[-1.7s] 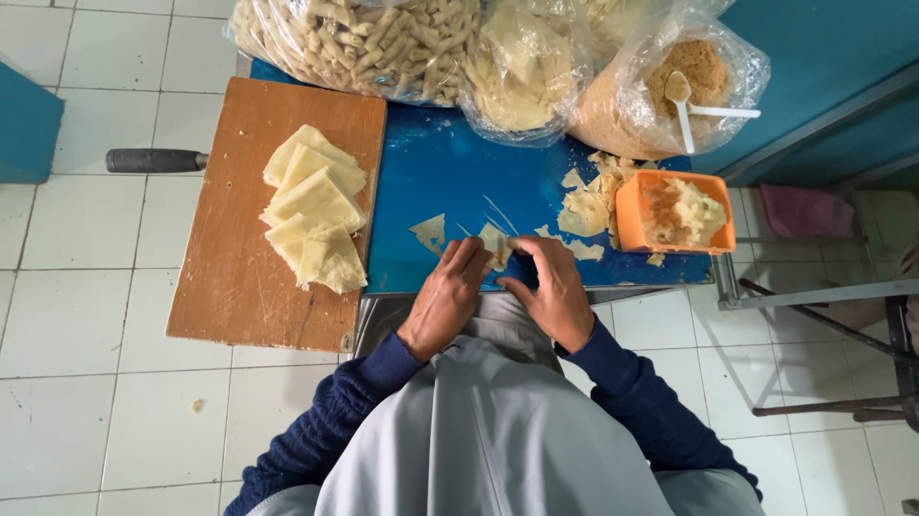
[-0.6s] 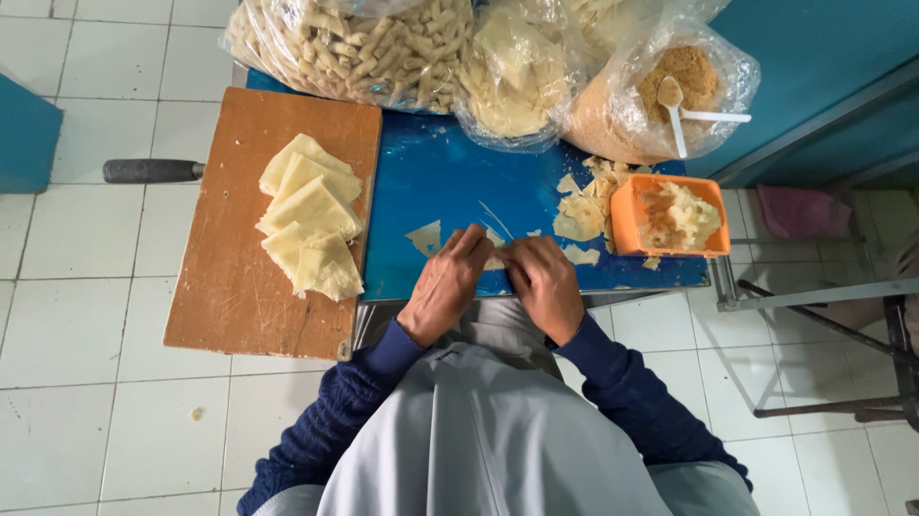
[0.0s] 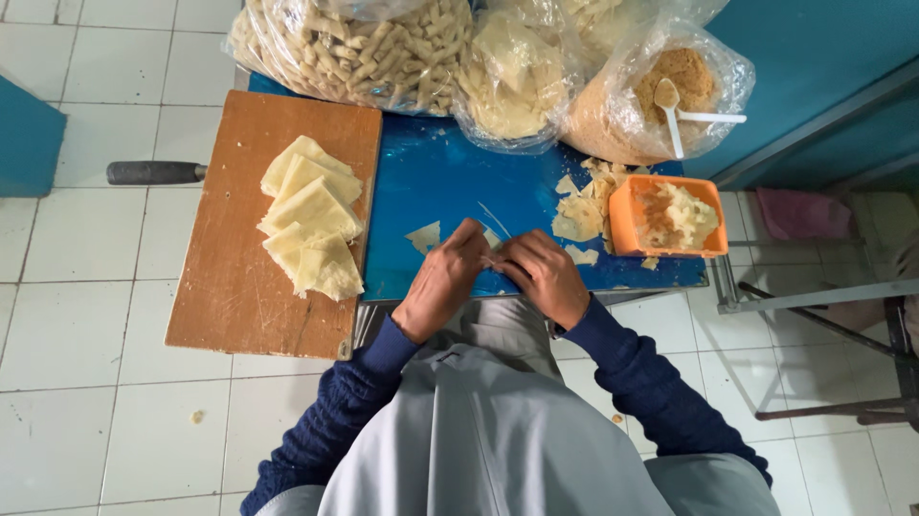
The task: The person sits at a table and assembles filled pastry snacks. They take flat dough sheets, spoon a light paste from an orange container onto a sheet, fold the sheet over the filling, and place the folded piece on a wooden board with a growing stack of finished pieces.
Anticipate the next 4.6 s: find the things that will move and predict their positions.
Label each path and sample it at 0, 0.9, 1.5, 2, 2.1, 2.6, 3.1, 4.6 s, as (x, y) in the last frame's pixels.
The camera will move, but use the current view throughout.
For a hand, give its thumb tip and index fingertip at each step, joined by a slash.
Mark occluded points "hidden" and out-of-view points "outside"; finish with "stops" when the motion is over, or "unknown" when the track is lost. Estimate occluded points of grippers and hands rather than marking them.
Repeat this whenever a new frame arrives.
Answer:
small rolled pastry: (491, 254) (491, 246) (485, 231) hidden hidden hidden hidden hidden
small bunch of thin dough sheets: (329, 269) (329, 269) (329, 269) (341, 271) (344, 271) (413, 240) (469, 230) (470, 227)
left hand: (483, 259)/(486, 255) (481, 259)/(485, 248) (406, 286)/(413, 264) (307, 261)/(276, 244) (313, 265)/(280, 251) (402, 256)/(401, 233) (449, 228)/(460, 236) (452, 234)/(464, 244)
right hand: (497, 265)/(501, 256) (498, 260)/(496, 247) (498, 247)/(487, 207) (515, 14)/(516, 2) (476, 7)/outside (439, 271)/(439, 235) (492, 242)/(491, 236) (470, 248)/(486, 226)

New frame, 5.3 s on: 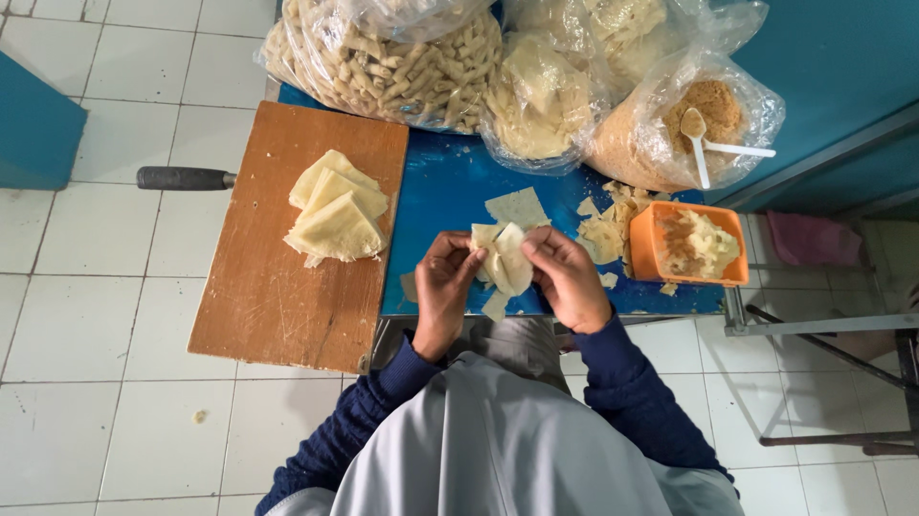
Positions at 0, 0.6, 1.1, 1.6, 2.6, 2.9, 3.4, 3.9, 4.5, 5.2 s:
small bunch of thin dough sheets: (501, 255) (467, 245) (486, 248) (475, 254) (484, 246) (469, 238) (491, 244) (500, 247) (483, 254) (515, 267)
left hand: (483, 251)/(479, 247) (465, 250)/(455, 235) (487, 257)/(476, 233) (461, 244)/(458, 245) (479, 251)/(471, 245) (470, 248)/(462, 246) (485, 254)/(469, 250) (496, 260)/(494, 254) (486, 250)/(480, 246) (505, 269)/(496, 255)
right hand: (535, 245)/(531, 244) (517, 234)/(515, 225) (496, 272)/(506, 251) (560, 210)/(560, 205) (521, 256)/(532, 254) (527, 233)/(538, 232) (511, 257)/(518, 239) (515, 256)/(514, 248) (513, 271)/(508, 250) (531, 269)/(535, 249)

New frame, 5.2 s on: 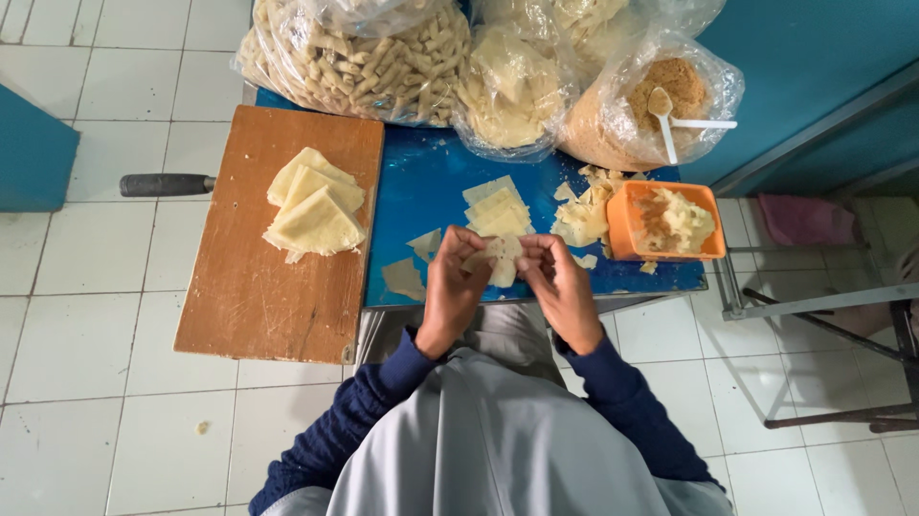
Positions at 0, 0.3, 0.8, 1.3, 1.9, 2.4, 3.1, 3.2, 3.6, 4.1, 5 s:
small bunch of thin dough sheets: (498, 255) (500, 243) (499, 217) stops
thin pastry wrapper: (404, 280) (404, 280) (415, 288) (494, 274) (502, 248) stops
left hand: (492, 260)/(482, 246) (493, 251)/(482, 233) (402, 276)/(401, 262) (479, 275)/(469, 270) (489, 274)/(499, 246) (504, 285)/(499, 259) (501, 285)/(499, 258) (501, 283)/(500, 257) (501, 284)/(500, 257) (482, 275)/(493, 246) (497, 274)/(494, 258)
right hand: (518, 259)/(520, 238) (514, 249)/(526, 227) (523, 243)/(530, 211) (497, 296)/(502, 258) (510, 255)/(524, 220) (610, 270)/(635, 234) (607, 263)/(635, 243) (606, 261)/(637, 245) (603, 263)/(635, 228) (542, 253)/(503, 223) (542, 256)/(500, 228)

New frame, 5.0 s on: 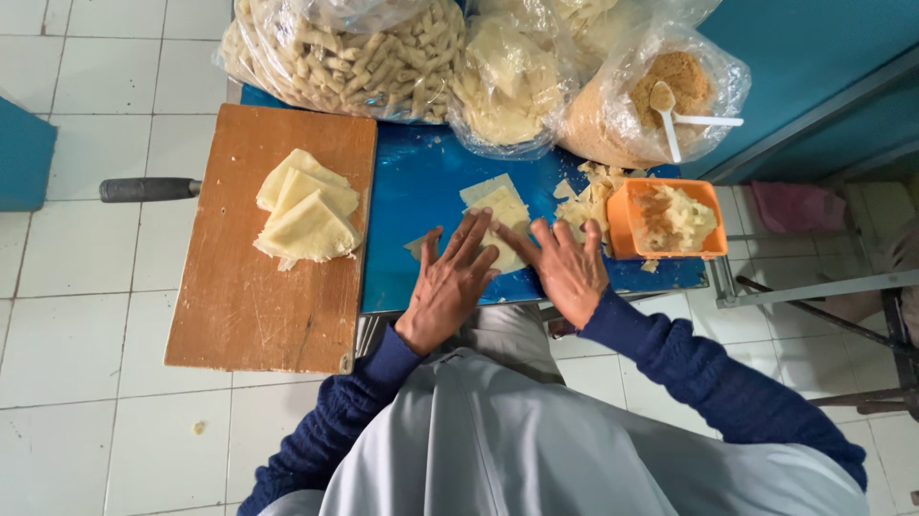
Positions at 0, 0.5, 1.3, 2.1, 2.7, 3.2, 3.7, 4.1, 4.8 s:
white plastic spoon: (668, 120) (668, 120) (668, 120) (668, 120) (668, 120) (668, 120) (656, 118) (654, 126) (558, 232)
left hand: (494, 272)/(492, 255) (510, 294)/(494, 264) (512, 296)/(497, 262) (513, 291)/(494, 260) (496, 282)/(490, 250) (497, 299)/(503, 256) (494, 296)/(503, 259) (483, 281)/(486, 252) (473, 262)/(460, 256)
right hand: (540, 252)/(497, 225) (554, 228)/(513, 195) (553, 217)/(499, 194) (577, 228)/(567, 177) (633, 263)/(629, 250) (649, 251)/(647, 223) (665, 148)/(681, 125) (666, 143)/(668, 131) (592, 258)/(585, 242)

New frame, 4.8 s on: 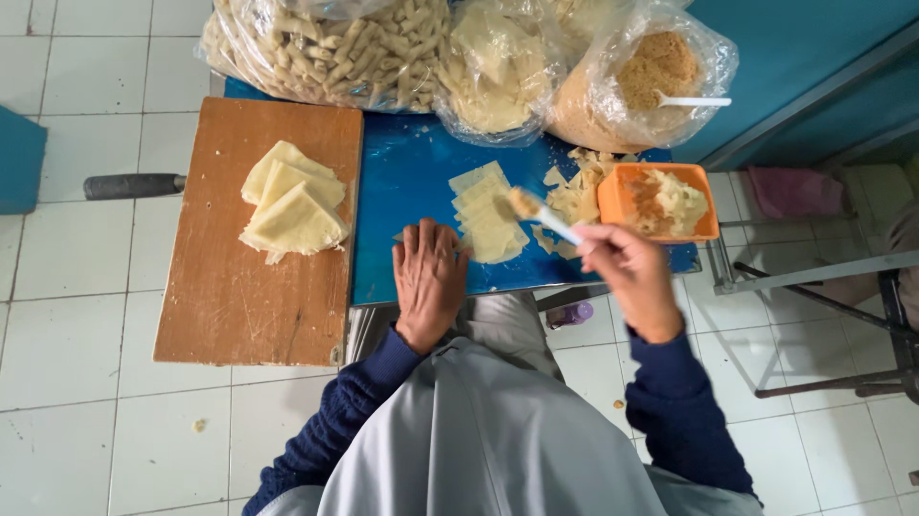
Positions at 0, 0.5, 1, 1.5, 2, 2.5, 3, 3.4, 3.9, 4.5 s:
white plastic spoon: (551, 221) (524, 244) (542, 241) (654, 108) (658, 117) stops
left hand: (467, 253)/(453, 247) (457, 246)/(452, 238) (459, 245)/(454, 239) (467, 242)/(463, 242) (481, 239)/(475, 233) (497, 268)/(498, 233) (498, 270)/(490, 237) (497, 271)/(492, 237) (485, 247)/(486, 242) (485, 235)/(484, 233)
right hand: (586, 245)/(578, 230) (558, 256)/(549, 241) (587, 254)/(577, 237) (639, 147)/(645, 118) (523, 255)/(527, 244) (533, 253)/(533, 239) (528, 264)/(530, 238) (513, 261)/(517, 232) (514, 237)/(512, 230) (501, 251)/(513, 222)

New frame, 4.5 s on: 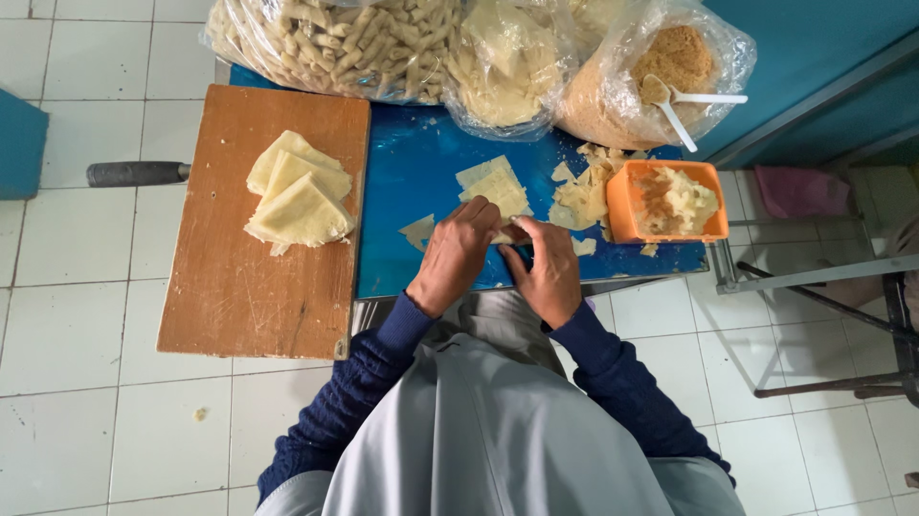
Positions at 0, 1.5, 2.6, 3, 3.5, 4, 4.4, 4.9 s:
thin pastry wrapper: (507, 232) (511, 232) (501, 228) (501, 227) (500, 224) (498, 206) (499, 195) hidden
left hand: (490, 230)/(489, 227) (493, 236)/(490, 231) (493, 234)/(493, 227) (496, 230)/(496, 220) (475, 253)/(501, 220) (482, 266)/(496, 232) (483, 267)/(498, 231) (472, 258)/(490, 228)
right hand: (505, 247)/(518, 218) (542, 228)/(560, 179) (506, 234)/(504, 195) (504, 229)/(513, 178) (534, 237)/(515, 193) (537, 216)/(534, 160) (509, 196)/(528, 127) unknown

